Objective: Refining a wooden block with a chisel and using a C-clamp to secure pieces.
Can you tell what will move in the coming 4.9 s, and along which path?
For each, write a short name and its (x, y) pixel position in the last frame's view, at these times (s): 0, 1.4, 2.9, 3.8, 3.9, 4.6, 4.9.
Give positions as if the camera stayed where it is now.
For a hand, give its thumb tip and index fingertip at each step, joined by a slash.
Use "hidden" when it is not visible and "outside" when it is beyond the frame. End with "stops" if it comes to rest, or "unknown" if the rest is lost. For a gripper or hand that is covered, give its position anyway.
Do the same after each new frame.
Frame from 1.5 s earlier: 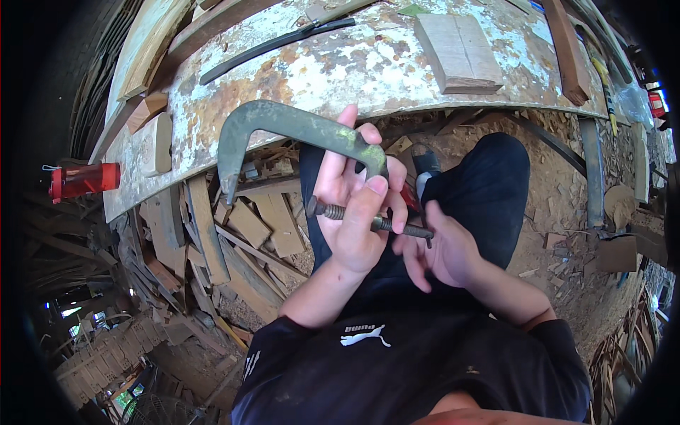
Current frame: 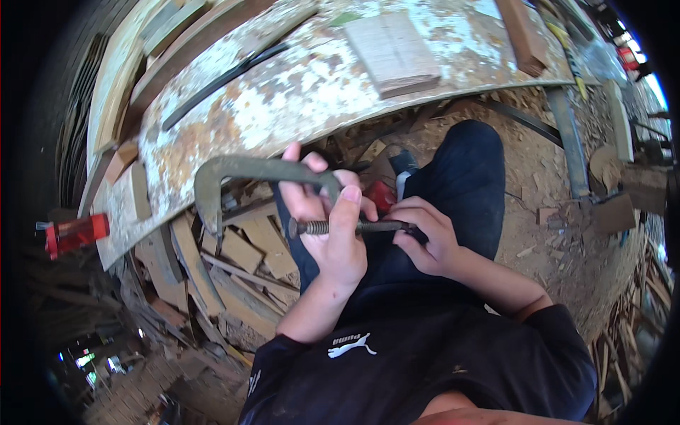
dark metal C-clamp: (274, 172) (314, 168) (305, 143) (309, 139) (305, 140) (324, 140) (330, 134)
left hand: (350, 190)/(303, 142) (373, 128)/(365, 140) (369, 91)/(353, 109) (362, 88)/(355, 108) (371, 90)/(359, 109) (372, 95)/(369, 120) (374, 94)/(371, 121)
right hand: (395, 239)/(391, 217) (369, 133)/(377, 153) (377, 129)/(358, 129) (378, 130)/(369, 123) (370, 131)/(361, 130) (380, 138)/(365, 124) (376, 117)/(367, 122)

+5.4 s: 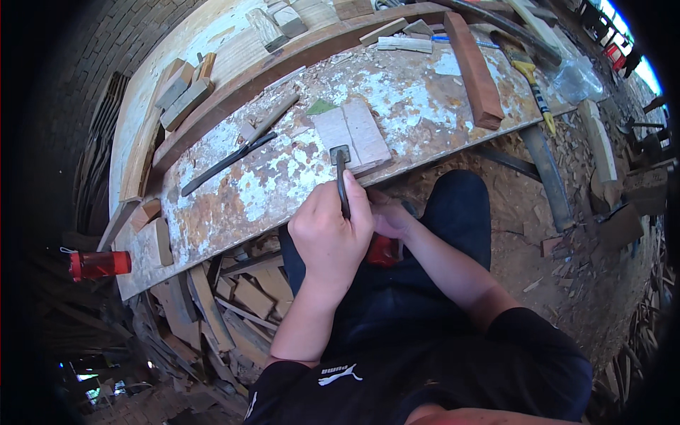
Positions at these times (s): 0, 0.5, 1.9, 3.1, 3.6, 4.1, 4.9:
right hand: (365, 200)/(354, 184) (379, 185)/(360, 183) (372, 202)/(361, 180) (379, 186)/(356, 181) (370, 175)/(354, 186) (376, 196)/(365, 193) (363, 183)/(348, 176)

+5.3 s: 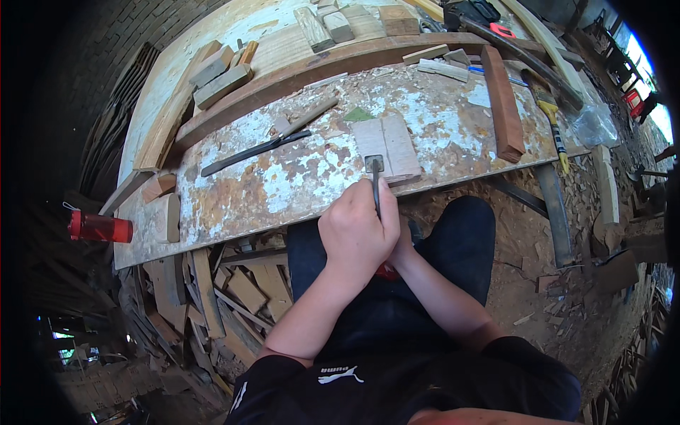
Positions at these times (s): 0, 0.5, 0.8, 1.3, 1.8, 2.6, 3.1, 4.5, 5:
dark metal C-clamp: (377, 197) (381, 191) (407, 177) (410, 164) (413, 165) (416, 166) (415, 166) (379, 208) (353, 207)
left hand: (382, 183)/(372, 206) (391, 183)/(379, 201) (405, 182)/(391, 195) (411, 187)/(393, 188) (417, 186)/(398, 186) (421, 189)/(400, 188) (424, 189)/(403, 190) (377, 224)/(373, 207) (380, 211)/(382, 203)
right hand: (389, 199)/(367, 189) (396, 179)/(376, 192) (354, 192)/(356, 212) (269, 240)/(277, 256) (269, 245)/(274, 259) (269, 245)/(271, 255) (264, 246)/(266, 254) (395, 217)/(395, 207) (388, 217)/(391, 210)

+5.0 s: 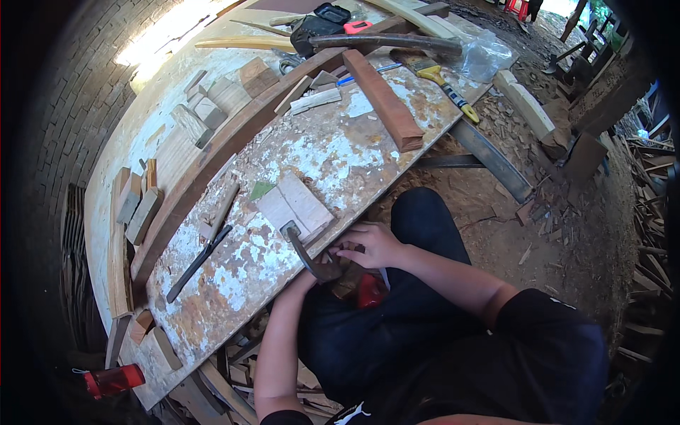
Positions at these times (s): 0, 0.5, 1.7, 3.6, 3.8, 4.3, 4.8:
dark metal C-clamp: (308, 262) (327, 248) (343, 223) (291, 235) (322, 258) stops
left hand: (334, 252)/(332, 243) (337, 255)/(329, 239) (351, 241)/(350, 228) (343, 239)/(335, 229) (336, 235)/(331, 235) (348, 276)/(341, 285) (240, 293)/(238, 293)
right hand: (342, 255)/(341, 247) (350, 243)/(345, 225) (314, 266)/(321, 264) (294, 298)/(308, 298) (317, 233)/(320, 230) (313, 171)/(314, 173) (322, 176)/(325, 180)

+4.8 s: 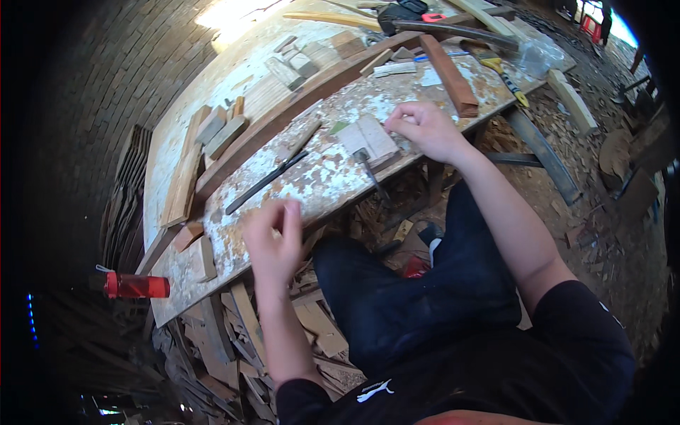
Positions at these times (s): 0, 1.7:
left hand: (298, 204)/(295, 206) (271, 142)/(271, 145)

